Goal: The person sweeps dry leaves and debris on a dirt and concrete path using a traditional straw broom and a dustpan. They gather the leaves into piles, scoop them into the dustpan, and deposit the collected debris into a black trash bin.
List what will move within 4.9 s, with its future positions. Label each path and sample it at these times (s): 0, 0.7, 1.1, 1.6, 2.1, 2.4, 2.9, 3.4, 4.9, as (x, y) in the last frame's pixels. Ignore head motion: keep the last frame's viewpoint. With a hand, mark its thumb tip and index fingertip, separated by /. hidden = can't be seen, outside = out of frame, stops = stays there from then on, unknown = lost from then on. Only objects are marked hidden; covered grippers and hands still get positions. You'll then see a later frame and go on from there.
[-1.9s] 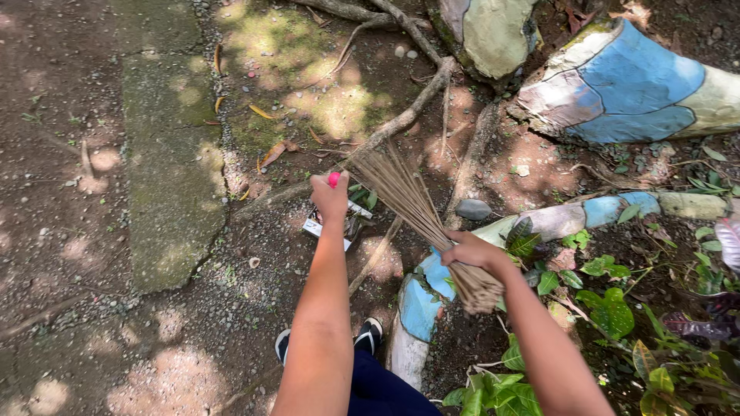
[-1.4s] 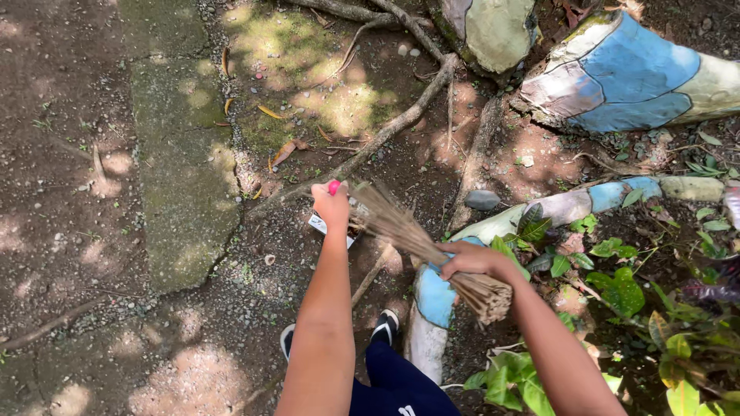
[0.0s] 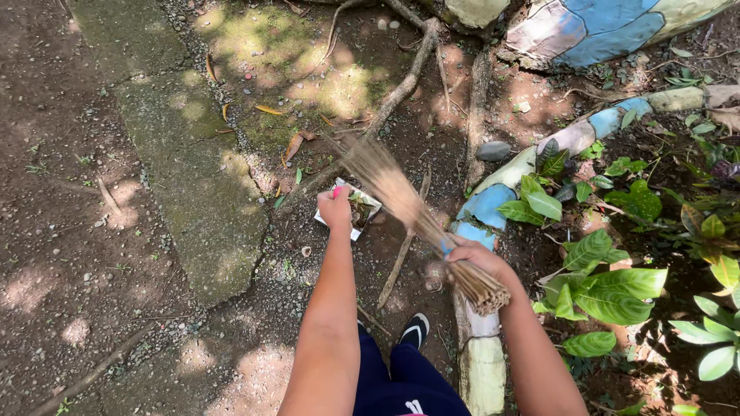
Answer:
straw broom: (422, 222) (405, 231) (382, 239) (404, 172) (396, 155) (383, 158) (349, 175) (327, 178) (331, 156)
metal dustpan with pink-tipped handle: (350, 209) (341, 216) (303, 205) (276, 205) (308, 194) (324, 195) (307, 220) (283, 235) (286, 220)
left hand: (347, 185)/(337, 193) (320, 184)/(309, 193) (265, 191)/(255, 199) (256, 195)/(245, 202) (272, 195)/(265, 205) (289, 200)/(282, 211) (276, 232)/(273, 246) (254, 249)/(251, 263) (239, 224)/(236, 235)
right hand: (448, 258)/(437, 236) (436, 271)/(426, 245) (373, 252)/(372, 259) (406, 204)/(400, 206) (407, 193)/(402, 186) (402, 174)/(394, 177) (385, 189)/(377, 193) (366, 187)/(363, 192) (359, 180)/(351, 178)

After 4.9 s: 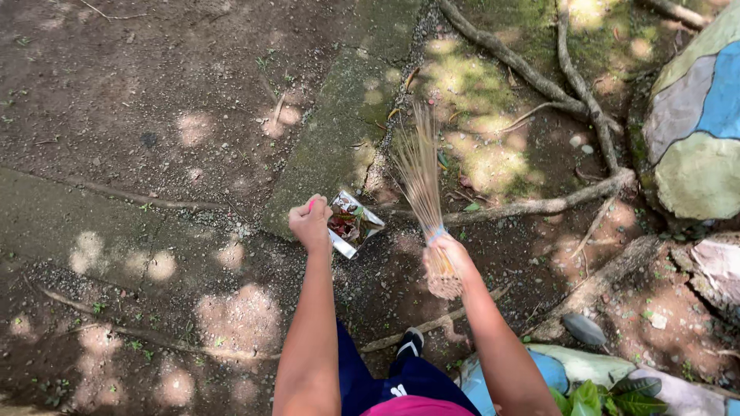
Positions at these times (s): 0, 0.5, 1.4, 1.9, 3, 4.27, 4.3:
straw broom: (428, 208) (380, 171) (410, 121) (402, 109) (369, 1) (448, 0) outside
metal dustpan with pink-tipped handle: (351, 224) (310, 172) (327, 93) (331, 68) outside outside outside
left hand: (320, 199)/(312, 203) (270, 147)/(263, 152) (289, 70)/(281, 74) (298, 50)/(291, 53) outside outside outside
right hand: (432, 244)/(428, 236) (388, 189)/(387, 191) (401, 138)/(404, 138) (395, 124)/(391, 126) (363, 18)/(359, 21) (430, 6)/(429, 9) (434, 1)/(433, 5)

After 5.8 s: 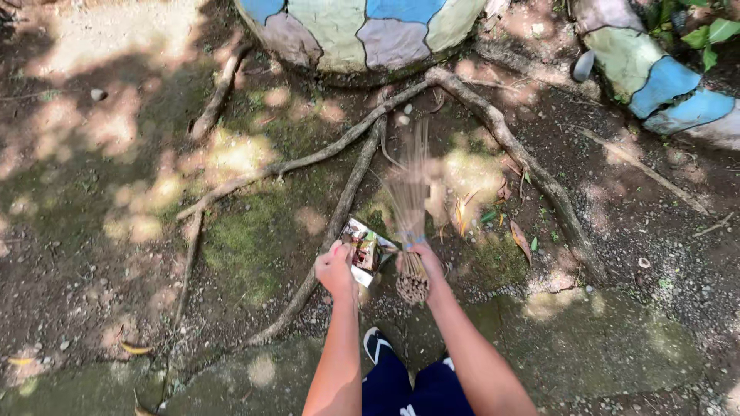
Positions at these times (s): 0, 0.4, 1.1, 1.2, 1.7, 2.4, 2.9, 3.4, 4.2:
straw broom: (410, 222) (424, 227) (434, 213) (427, 211) (476, 213) (471, 176) (436, 144) (422, 94) (441, 154)
metal dustpan with pink-tipped handle: (367, 252) (364, 246) (381, 232) (382, 227) (399, 214) (408, 179) (390, 142) (385, 116) (389, 135)
left hand: (345, 247)/(336, 254) (348, 246)/(338, 252) (355, 234)/(347, 239) (358, 226)/(348, 233) (368, 210)/(359, 217) (380, 154)/(371, 160) (370, 121)/(360, 125) (368, 109)/(359, 112) (390, 116)/(378, 118)
right hand: (410, 247)/(404, 250) (423, 241)/(417, 245) (433, 227)/(427, 227) (423, 227)/(421, 225) (475, 233)/(471, 234) (468, 195)/(462, 197) (440, 159)/(433, 161) (422, 104)/(416, 109) (452, 167)/(442, 169)

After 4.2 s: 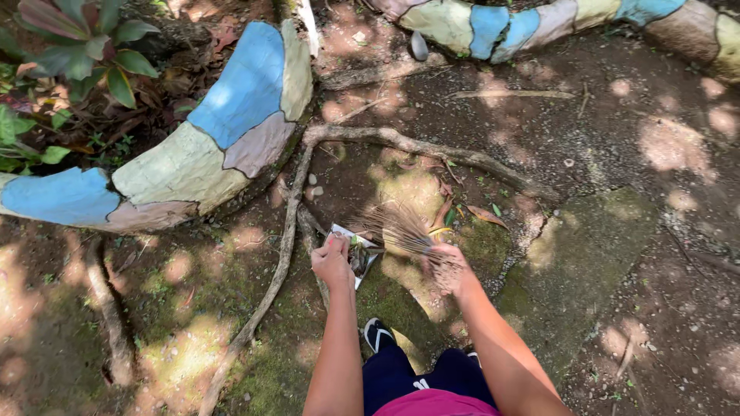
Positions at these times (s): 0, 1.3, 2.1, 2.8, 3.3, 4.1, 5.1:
straw broom: (416, 240) (540, 215) (545, 209) (538, 225) (489, 242) (553, 265) (586, 258)
metal dustpan with pink-tipped handle: (353, 254) (458, 250) (465, 241) (469, 247) (457, 260) (458, 270) (495, 269)
left hand: (339, 238)/(329, 247) (433, 249)/(424, 258) (455, 236)/(444, 244) (456, 234)/(443, 238) (456, 242)/(441, 245) (473, 260)/(463, 260) (495, 262)/(487, 271)
right hand: (434, 244)/(428, 254) (575, 238)/(556, 236) (597, 241)/(570, 216) (589, 262)/(560, 233) (532, 284)/(515, 263) (535, 295)/(534, 276) (649, 291)/(604, 269)

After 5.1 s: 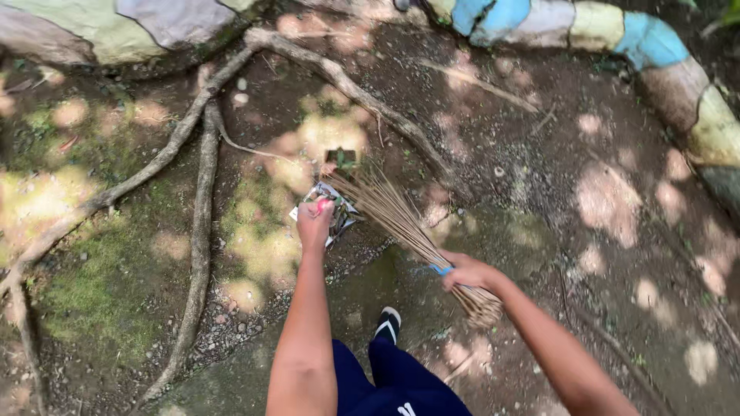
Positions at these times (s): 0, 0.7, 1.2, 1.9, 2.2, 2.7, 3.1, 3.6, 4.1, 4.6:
straw broom: (413, 237) (386, 181) (424, 233) (410, 217) (447, 215) (427, 209) (446, 229) (417, 304) (394, 247) (410, 247)
metal dustpan with pink-tipped handle: (327, 214) (332, 245) (335, 245) (337, 251) (336, 256) (333, 261) (332, 265) (316, 295) (320, 298) (312, 296)
left hand: (329, 206)/(320, 212) (317, 227)/(309, 236) (333, 207)/(323, 212) (327, 224)/(318, 228) (329, 222)/(320, 231) (340, 231)/(330, 239) (321, 243)/(311, 251) (322, 249)/(310, 255) (297, 249)/(287, 256) (307, 245)/(297, 255)
right hand: (446, 287)/(428, 256) (403, 219)/(399, 198) (474, 260)/(439, 233) (449, 244)/(427, 221) (507, 230)/(465, 209) (444, 236)/(434, 216) (488, 259)/(466, 227) (466, 335)/(437, 296) (418, 281)/(399, 252) (457, 267)/(430, 242)

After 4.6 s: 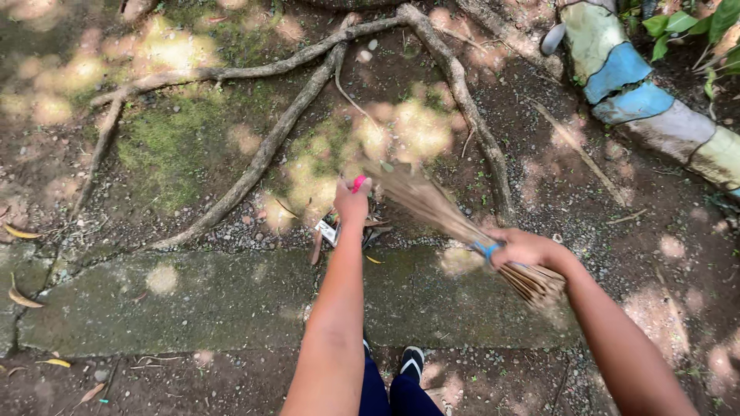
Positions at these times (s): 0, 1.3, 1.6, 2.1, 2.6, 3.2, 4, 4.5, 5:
straw broom: (459, 229) (427, 300) (415, 244) (354, 306) (339, 326) (336, 324) (385, 376) (334, 376) outside
metal dustpan with pink-tipped handle: (346, 228) (334, 311) (330, 307) (283, 335) (255, 359) (245, 367) (288, 408) outside outside
left hand: (368, 181)/(354, 186) (314, 268)/(306, 276) (294, 283)/(287, 294) (245, 318)/(234, 328) (243, 332)/(232, 341) (260, 349)/(248, 355) (268, 397)/(257, 402) outside outside
right hand: (497, 266)/(478, 236) (483, 332)/(450, 304) (453, 272)/(431, 241) (398, 328)/(373, 306) (376, 355)/(358, 328) (358, 356)/(347, 328) (397, 412)/(391, 388) outside/(350, 383) outside

